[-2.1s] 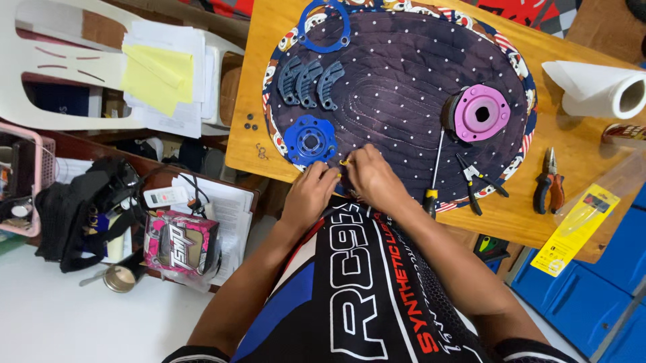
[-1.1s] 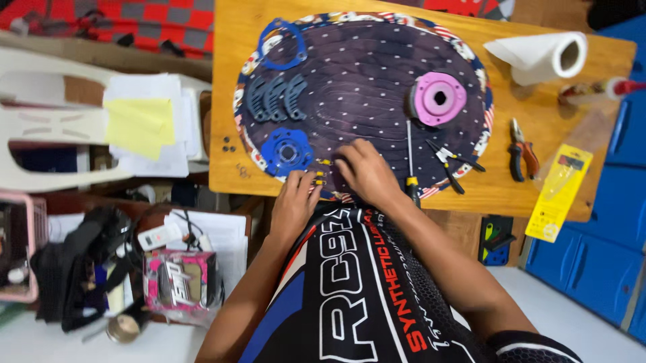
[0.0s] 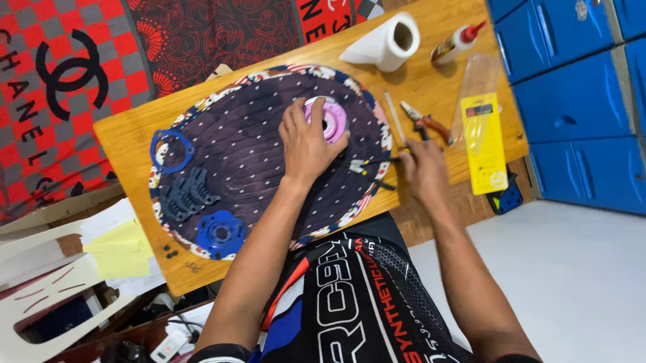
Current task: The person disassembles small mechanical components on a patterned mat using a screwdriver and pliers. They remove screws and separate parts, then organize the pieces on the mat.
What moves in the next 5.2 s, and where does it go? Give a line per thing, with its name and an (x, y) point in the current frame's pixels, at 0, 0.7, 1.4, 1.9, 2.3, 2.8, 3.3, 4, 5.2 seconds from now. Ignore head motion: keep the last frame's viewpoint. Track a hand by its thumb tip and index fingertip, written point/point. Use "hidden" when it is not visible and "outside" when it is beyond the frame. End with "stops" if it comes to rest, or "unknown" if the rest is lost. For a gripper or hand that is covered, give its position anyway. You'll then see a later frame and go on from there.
round metal clutch assembly with pink face: (325, 121) (324, 126) (300, 191) (311, 177) (314, 180) (304, 184) (299, 181) (302, 184) (306, 191)
screwdriver with black and yellow handle: (404, 147) (410, 124) (413, 133) (413, 133) (413, 133) (393, 145) (387, 163) (343, 193) (318, 190)
black snap ring pliers: (363, 168) (363, 168) (355, 171) (358, 172) (365, 146) (343, 146) stops
left hand: (345, 136)/(320, 99) (354, 135)/(330, 95) (275, 195)/(292, 169) (280, 171)/(296, 159) (296, 176)/(290, 168) (332, 198)/(283, 164) (323, 193)/(305, 162) (311, 179)/(300, 160) (312, 176)/(307, 162)
right hand: (403, 153)/(407, 140) (399, 140)/(405, 125) (366, 191)/(364, 158) (371, 191)/(368, 159) (365, 169)/(375, 142) (392, 163)/(408, 147) (397, 180)/(410, 164) (365, 205)/(361, 182) (345, 195)/(345, 184)

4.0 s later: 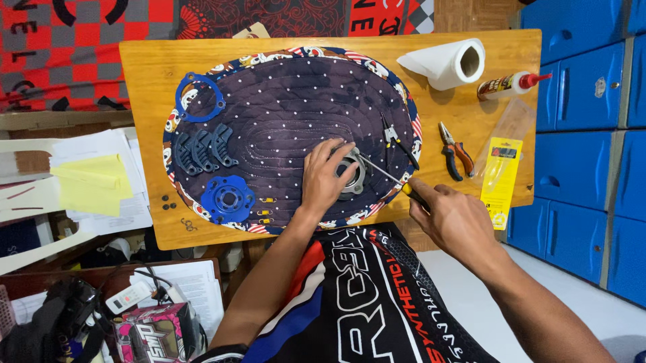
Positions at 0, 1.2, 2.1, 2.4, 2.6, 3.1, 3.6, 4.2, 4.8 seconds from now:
screwdriver with black and yellow handle: (405, 187) (387, 177) (406, 168) (414, 175) (421, 176) (417, 176) (422, 174) (446, 173) (426, 168)
small metal circlip: hidden hidden hidden hidden (358, 152) (354, 150) (349, 143) (378, 102) (375, 115)
left hand: (356, 166)/(351, 144) (356, 163)/(355, 148) (356, 160)/(357, 151) (356, 164)/(356, 149) (354, 160)/(353, 145) (351, 155)/(350, 148) (349, 141)/(347, 140) (378, 106)/(374, 100) (333, 177)/(313, 149)
right hand: (413, 204)/(413, 180) (402, 189)/(399, 179) (413, 173)/(408, 182) (422, 183)/(413, 181) (429, 184)/(421, 189) (423, 184)/(412, 176) (425, 183)/(412, 177) (448, 183)/(434, 176) (429, 179)/(419, 170)

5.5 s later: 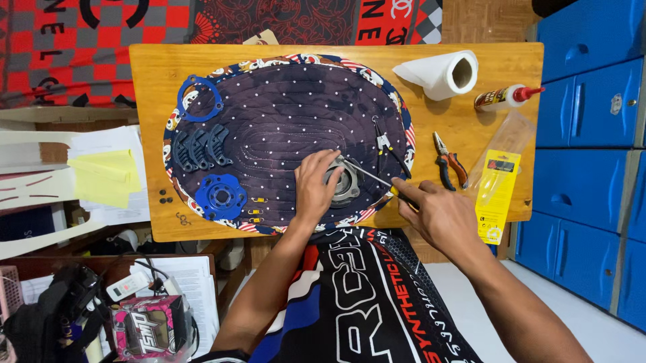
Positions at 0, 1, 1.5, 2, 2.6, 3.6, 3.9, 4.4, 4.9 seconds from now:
screwdriver with black and yellow handle: (394, 189) (363, 187) (358, 186) (371, 183) (383, 179) (359, 195) (356, 181) (354, 179) (342, 168)
left hand: (342, 169)/(337, 152) (339, 166)/(337, 157) (339, 165)/(337, 154) (340, 165)/(337, 155) (341, 166)/(336, 152) (325, 170)/(319, 153) stops
right hand: (400, 204)/(396, 180) (367, 196)/(374, 195) (370, 198)/(372, 184) (374, 189)/(386, 198) (385, 189)/(394, 180) (361, 205)/(365, 186) (359, 189)/(360, 175) (358, 187)/(359, 177) (350, 184)/(357, 184)

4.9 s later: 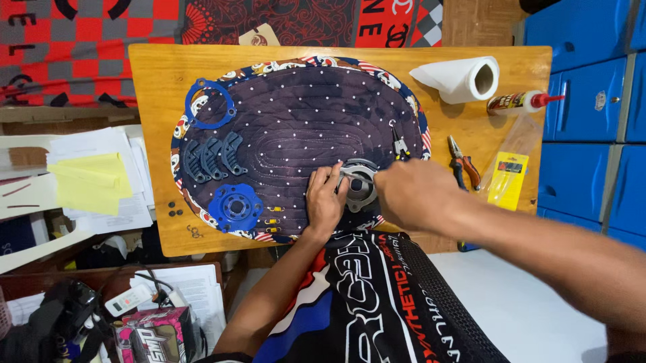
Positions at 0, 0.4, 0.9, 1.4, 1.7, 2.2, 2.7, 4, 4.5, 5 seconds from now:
screwdriver with black and yellow handle: (378, 180) (376, 180) (381, 177) (390, 188) (389, 195) (390, 213) (387, 225) (385, 212) (380, 202) (371, 204)
right hand: (388, 197)/(392, 196) (385, 192)/(395, 192) (381, 186)/(381, 184) (393, 182)/(412, 200) (394, 191)/(397, 208) (390, 215)/(393, 218) (386, 229)/(390, 228) (382, 214)/(386, 220) (380, 205)/(386, 203) (376, 218)/(369, 206)

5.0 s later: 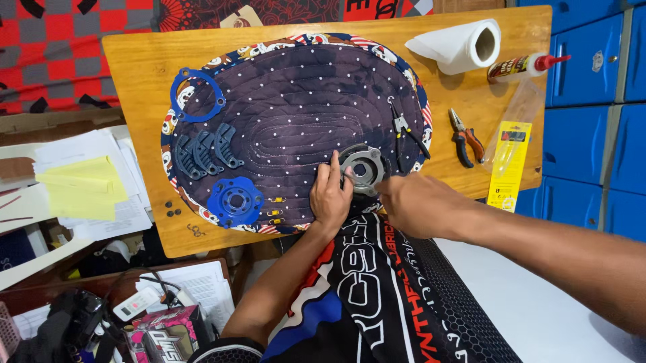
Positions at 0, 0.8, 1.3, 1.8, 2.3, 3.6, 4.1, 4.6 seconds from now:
screwdriver with black and yellow handle: (381, 188) (372, 190) (379, 186) (380, 187) (381, 181) (421, 156) (430, 161) (414, 160)
left hand: (350, 171)/(336, 153) (349, 169)/(335, 149) (350, 170)/(335, 149) (352, 169)/(336, 150) (353, 169)/(337, 148) (355, 168)/(351, 170) (359, 171)/(352, 162) (355, 172)/(336, 180)
right hand: (387, 202)/(378, 190) (388, 208)/(381, 187) (398, 197)/(395, 192) (389, 203)/(384, 191) (403, 190)/(393, 186) (425, 159)/(412, 149) (435, 165)/(422, 155) (419, 164)/(406, 155)

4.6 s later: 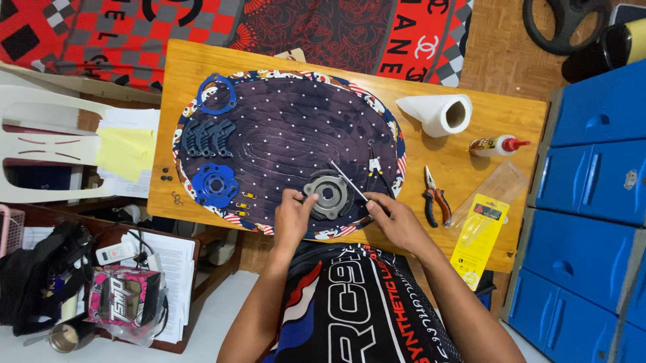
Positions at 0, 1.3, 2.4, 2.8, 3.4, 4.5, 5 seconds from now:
round metal clutch assembly with pink face: (328, 195) (319, 187) (316, 183) stops
screwdriver with black and yellow handle: (369, 203) (327, 182) (345, 207) (335, 203) (305, 184) (333, 190) (369, 178)
left hand: (317, 196)/(301, 197) (309, 183)/(297, 179) (311, 177)/(309, 158) (310, 177)/(309, 159) (307, 175)/(309, 159) (304, 170)/(308, 160) (299, 171)/(294, 168)
right hand: (369, 207)/(366, 197) (313, 189)/(314, 191) (341, 217)/(351, 198) (337, 224)/(338, 202) (308, 210)/(313, 188) (325, 194)/(332, 184) (364, 183)/(369, 172)

